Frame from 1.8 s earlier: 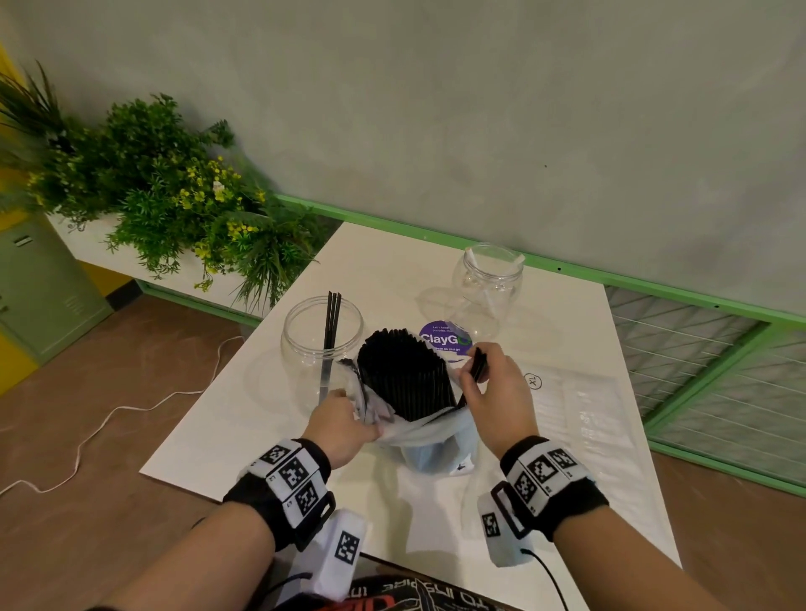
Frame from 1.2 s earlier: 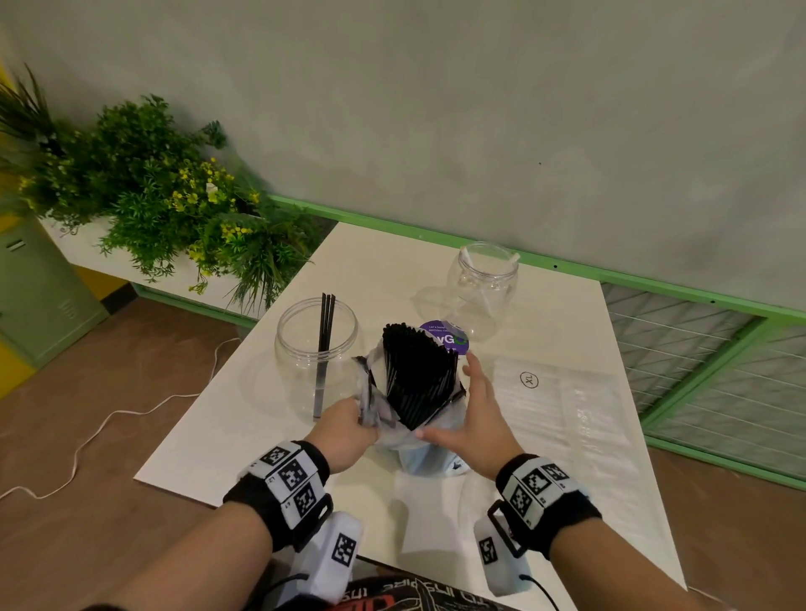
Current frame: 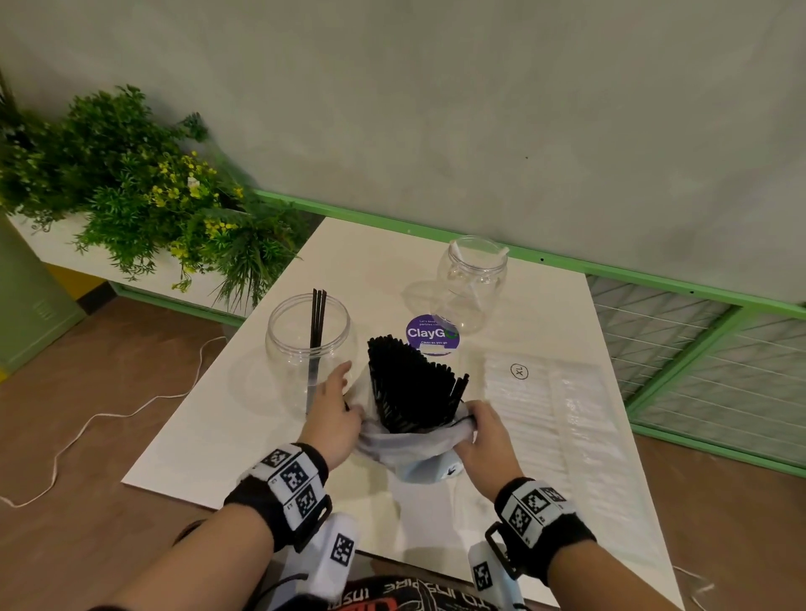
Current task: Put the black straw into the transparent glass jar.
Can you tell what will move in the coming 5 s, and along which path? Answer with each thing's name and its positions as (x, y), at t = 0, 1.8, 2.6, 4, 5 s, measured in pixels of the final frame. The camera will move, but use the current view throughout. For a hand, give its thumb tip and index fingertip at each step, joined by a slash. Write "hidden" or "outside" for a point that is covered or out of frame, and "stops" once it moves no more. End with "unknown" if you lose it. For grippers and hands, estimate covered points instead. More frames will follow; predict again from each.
plastic bag of black straws: (414, 408) (405, 438) (206, 413) (198, 384) (211, 393)
left hand: (357, 403)/(352, 361) (376, 458)/(373, 441) (179, 454)/(193, 396) (198, 397)/(198, 364) (202, 396)/(197, 386)
right hand: (456, 437)/(453, 418) (405, 469)/(421, 408) (219, 434)/(245, 385) (210, 390)/(225, 350) (246, 268)/(252, 253)

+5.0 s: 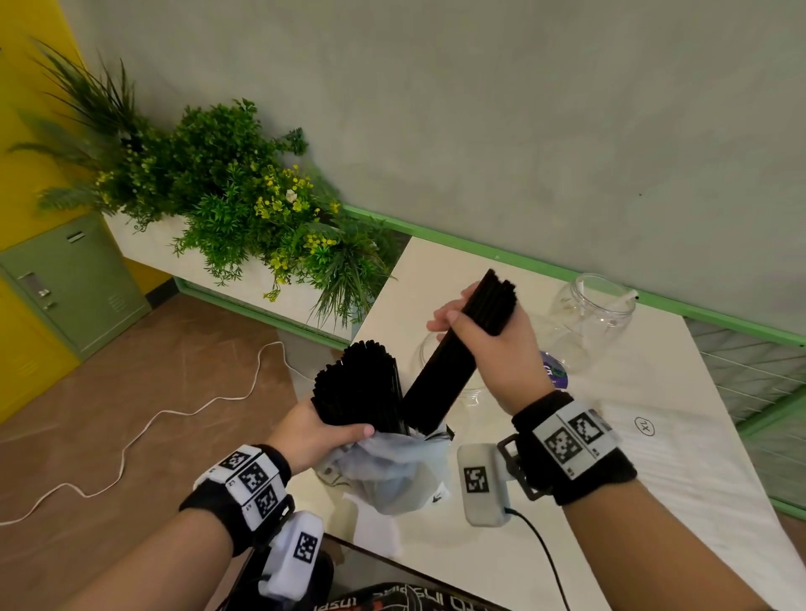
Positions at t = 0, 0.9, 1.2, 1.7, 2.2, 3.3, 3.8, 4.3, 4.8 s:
handful of black straws: (458, 352) (502, 311) (474, 353) (468, 359) (450, 372) (476, 383) (485, 376) stops
left hand: (371, 433)/(357, 419) (376, 438)/(356, 413) (367, 437)/(354, 411) (367, 433)/(355, 409) (367, 434)/(352, 412) (365, 441)/(352, 416) (362, 446)/(354, 417) (368, 456)/(348, 420) (368, 453)/(355, 421)
right hand: (454, 313)/(464, 298) (517, 277)/(555, 237) (473, 319)/(497, 298) (476, 319)/(498, 293) (447, 333)/(441, 321) (479, 333)/(483, 325) (386, 421)/(414, 356) (372, 440)/(395, 392) (393, 424)/(418, 412)

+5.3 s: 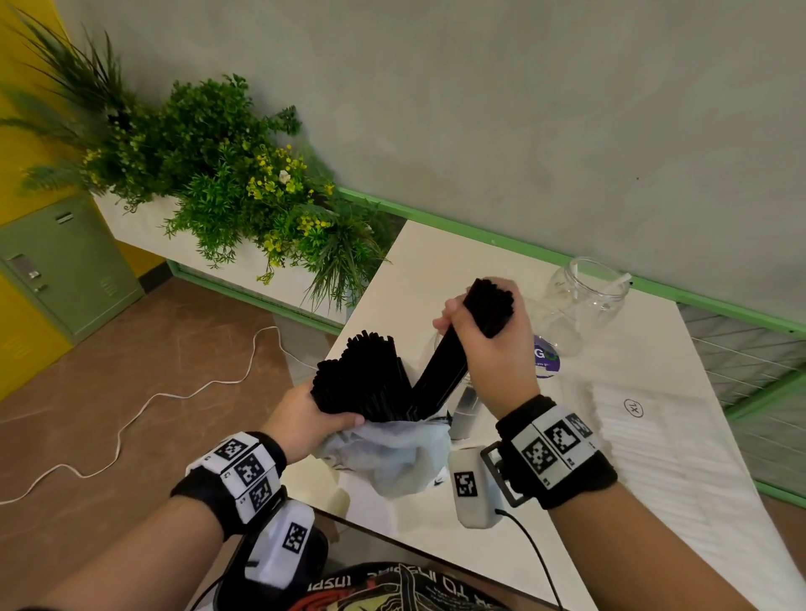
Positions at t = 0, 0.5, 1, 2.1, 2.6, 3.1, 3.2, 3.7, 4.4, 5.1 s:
handful of black straws: (455, 353) (454, 342) (496, 329) (486, 328) (469, 353) (475, 356) (473, 355) (473, 355) (473, 355) hidden
left hand: (360, 421)/(345, 397) (363, 420)/(348, 392) (363, 415)/(351, 384) (364, 414)/(353, 385) (366, 416)/(356, 385) (368, 416)/(361, 378) stops
right hand: (452, 303)/(469, 292) (456, 297)/(472, 259) (516, 272)/(543, 241) (503, 290)/(517, 265) (470, 331)/(471, 316) (491, 316)/(498, 287) (500, 313)/(501, 292) (479, 338)/(476, 312) (502, 315)/(500, 300) (455, 304)/(465, 309)

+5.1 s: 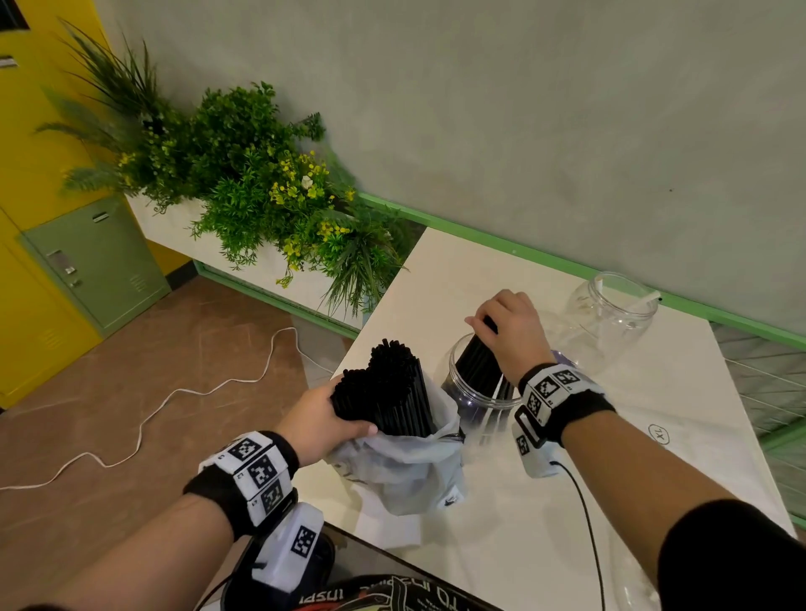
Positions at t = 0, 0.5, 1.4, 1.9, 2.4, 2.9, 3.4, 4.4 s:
handful of black straws: hidden hidden hidden hidden (424, 408) (453, 390) (479, 344) (564, 314)
right hand: (471, 319)/(481, 324) (484, 323)/(492, 318) (506, 310)/(498, 308) (422, 394)/(439, 348) (392, 420)/(414, 392) (442, 353)/(448, 351) (494, 277)/(510, 247) (616, 257)/(653, 228)

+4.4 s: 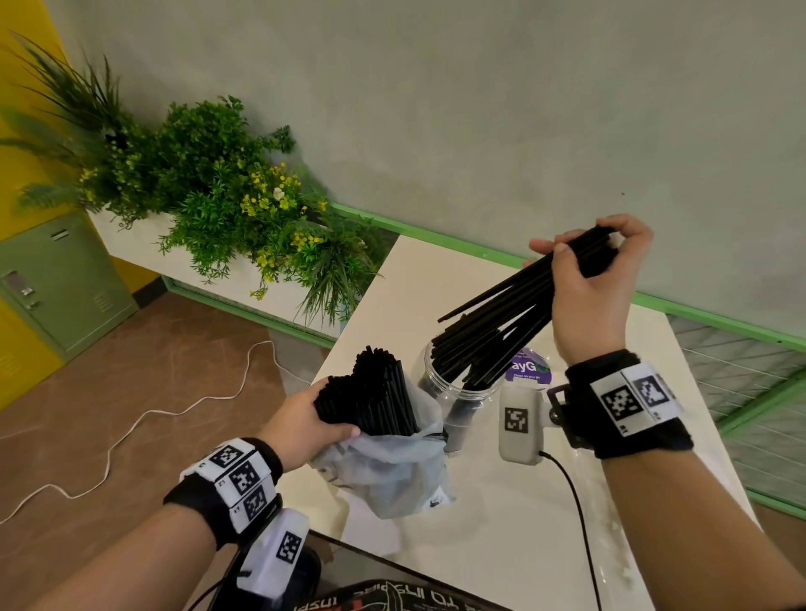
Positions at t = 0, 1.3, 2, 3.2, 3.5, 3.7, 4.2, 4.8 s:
handful of black straws: (525, 307) (465, 366) hidden hidden hidden hidden hidden hidden
right hand: (568, 253)/(596, 225) (458, 343)/(468, 336) (518, 327)/(515, 318) (443, 364)/(451, 363) (472, 356)/(488, 361) (492, 350)/(504, 347) (520, 343)/(503, 332) (498, 350)/(487, 348)

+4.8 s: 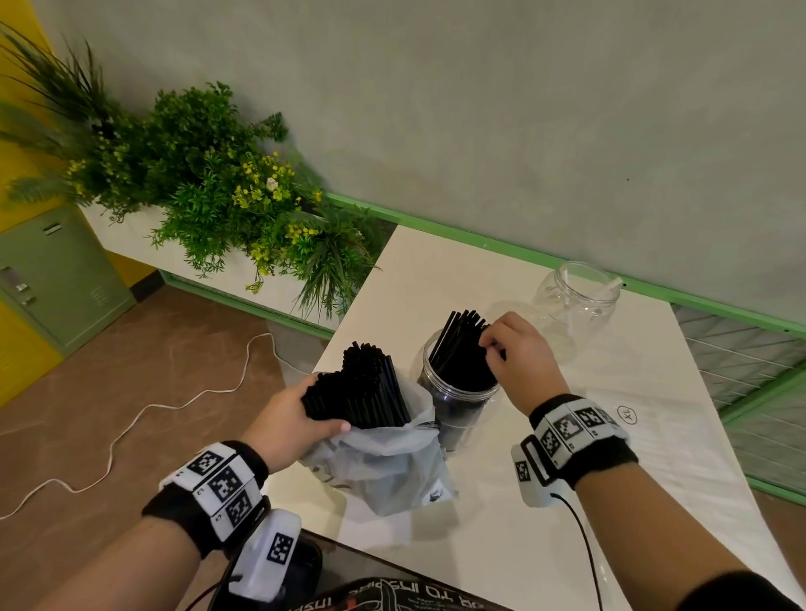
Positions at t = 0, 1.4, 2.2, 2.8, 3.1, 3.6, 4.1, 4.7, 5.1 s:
handful of black straws: hidden hidden hidden hidden hidden hidden hidden (390, 400) (415, 394)
right hand: (497, 347)/(485, 345) (496, 303)/(492, 289) (433, 320)/(443, 312) (441, 307)/(448, 306) (437, 311)/(447, 312) (449, 299)/(453, 305) (443, 301)/(456, 276) (360, 418)/(381, 382) (385, 377)/(402, 375)

